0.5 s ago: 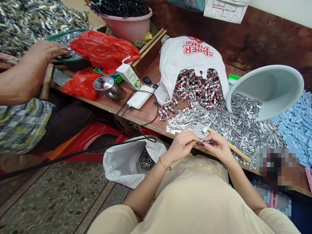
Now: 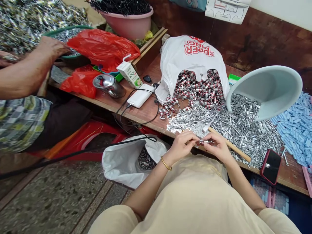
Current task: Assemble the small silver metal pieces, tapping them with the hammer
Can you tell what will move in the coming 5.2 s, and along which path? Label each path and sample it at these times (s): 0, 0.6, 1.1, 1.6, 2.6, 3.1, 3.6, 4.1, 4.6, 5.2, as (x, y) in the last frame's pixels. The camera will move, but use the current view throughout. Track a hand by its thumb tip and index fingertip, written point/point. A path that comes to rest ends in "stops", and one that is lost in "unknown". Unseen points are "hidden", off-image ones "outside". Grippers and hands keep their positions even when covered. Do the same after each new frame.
red and silver metal assembly: (200, 142) (201, 144) (202, 143) (202, 142) (204, 134) (205, 134) (205, 137) (194, 138) (186, 137) (187, 136)
left hand: (197, 140)/(199, 144) (198, 142)/(200, 146) (198, 141)/(201, 145) (199, 140)/(202, 145) (202, 132)/(203, 135) (201, 133)/(203, 136) (202, 136)/(205, 138) (192, 135)/(192, 136) (186, 135)/(183, 136) (187, 133)/(184, 133)
right hand: (202, 144)/(202, 143) (203, 146)/(203, 145) (204, 145)/(203, 144) (205, 144)/(203, 144) (206, 136)/(204, 136) (207, 137)/(206, 133) (208, 139)/(207, 137) (209, 121)/(207, 120) (203, 116)/(202, 116) (207, 118)/(207, 113)

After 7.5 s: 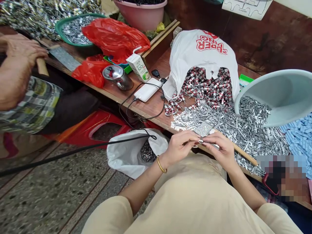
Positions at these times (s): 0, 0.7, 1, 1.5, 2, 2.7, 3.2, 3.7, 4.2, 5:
red and silver metal assembly: (200, 142) (190, 146) (189, 141) (189, 136) (190, 134) stops
left hand: (197, 140)/(201, 142) (190, 141)/(188, 142) (190, 137)/(187, 138) (190, 133)/(187, 133) (191, 131)/(189, 131) (191, 131)/(189, 131) (189, 129)/(187, 132) stops
right hand: (204, 144)/(202, 141) (206, 127)/(207, 129) (205, 125)/(207, 128) (204, 126)/(202, 126) (196, 131)/(191, 133) (197, 130)/(192, 132) (195, 129)/(191, 129) (194, 128)/(191, 125) (196, 125)/(192, 126) (195, 137)/(193, 135)

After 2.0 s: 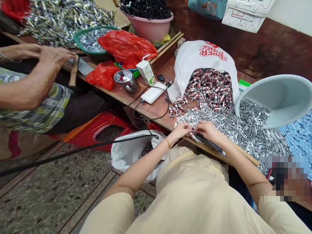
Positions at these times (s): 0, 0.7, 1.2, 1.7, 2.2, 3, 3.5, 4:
right hand: (199, 130)/(194, 133) (200, 130)/(194, 132) (198, 129)/(194, 129) (197, 128)/(194, 125) (198, 126)/(195, 126) (198, 136)/(196, 134) (199, 133)/(200, 135) (198, 131)/(193, 134)

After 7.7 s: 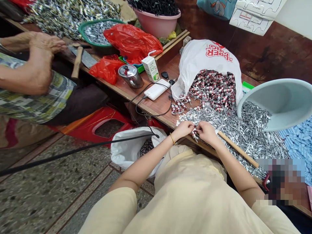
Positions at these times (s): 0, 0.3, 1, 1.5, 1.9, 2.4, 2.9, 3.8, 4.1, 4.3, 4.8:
small wooden-handled hammer: (236, 147) (236, 147) (236, 147) (236, 147) (236, 147) (236, 147) (237, 146) (227, 148) (228, 144) (229, 147) (228, 144)
right hand: (198, 130)/(198, 131) (199, 130)/(196, 130) (198, 132)/(196, 132) (198, 133)/(194, 133) (200, 136)/(194, 132) (204, 139)/(196, 132) (228, 144)/(230, 144) (218, 146)/(211, 136) (221, 144)/(214, 133) (220, 146)/(213, 135) (223, 142)/(220, 135)

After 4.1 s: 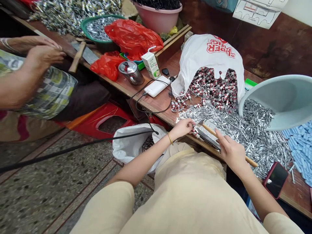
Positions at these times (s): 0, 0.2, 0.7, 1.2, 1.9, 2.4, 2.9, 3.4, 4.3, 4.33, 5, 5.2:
red and silver metal assembly: (195, 131) (195, 132) (194, 131) (202, 129) (209, 131) (210, 131) (207, 131) (209, 133) (213, 139) (213, 139) (206, 136) (203, 134)
left hand: (190, 129)/(195, 126) (190, 128)/(196, 126) (193, 129)/(194, 129) (198, 129)/(201, 129) (205, 129)/(208, 128) (207, 131)/(208, 131) (206, 132)/(206, 132) (208, 131)/(209, 131) (214, 138)/(216, 138) (213, 137)/(215, 138) (205, 133)/(204, 135) (202, 131)/(200, 132)
right hand: (220, 142)/(214, 131) (219, 144)/(212, 133) (222, 141)/(220, 133) (239, 128)/(236, 128) (235, 131)/(234, 133) (232, 128)/(228, 127) (210, 128)/(207, 131) (212, 131)/(211, 128) (220, 137)/(216, 138) (219, 136)/(215, 137) (230, 125)/(232, 130) (238, 125)/(237, 128)

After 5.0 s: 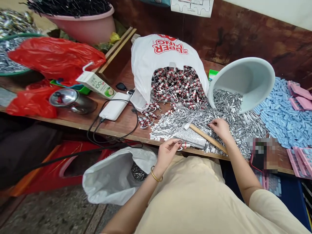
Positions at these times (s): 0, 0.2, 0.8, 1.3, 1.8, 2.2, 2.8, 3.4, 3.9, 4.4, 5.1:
small wooden-handled hammer: (208, 138) (208, 138) (208, 138) (208, 138) (208, 138) (208, 138) (210, 140) (202, 150) stops
red and silver metal assembly: (184, 146) (181, 144) (172, 142) stops
left hand: (181, 143)/(182, 144) (178, 141)/(179, 142) (172, 140)/(169, 142) stops
right hand: (208, 123)/(211, 126) (213, 122)/(214, 124) (180, 138)/(180, 140) (175, 141)/(171, 142) (174, 143)/(171, 144) (177, 144)/(172, 144) (200, 138)/(201, 133) (197, 150)/(187, 139) (197, 149)/(185, 140) (196, 148)/(185, 138) (199, 148)/(190, 138)

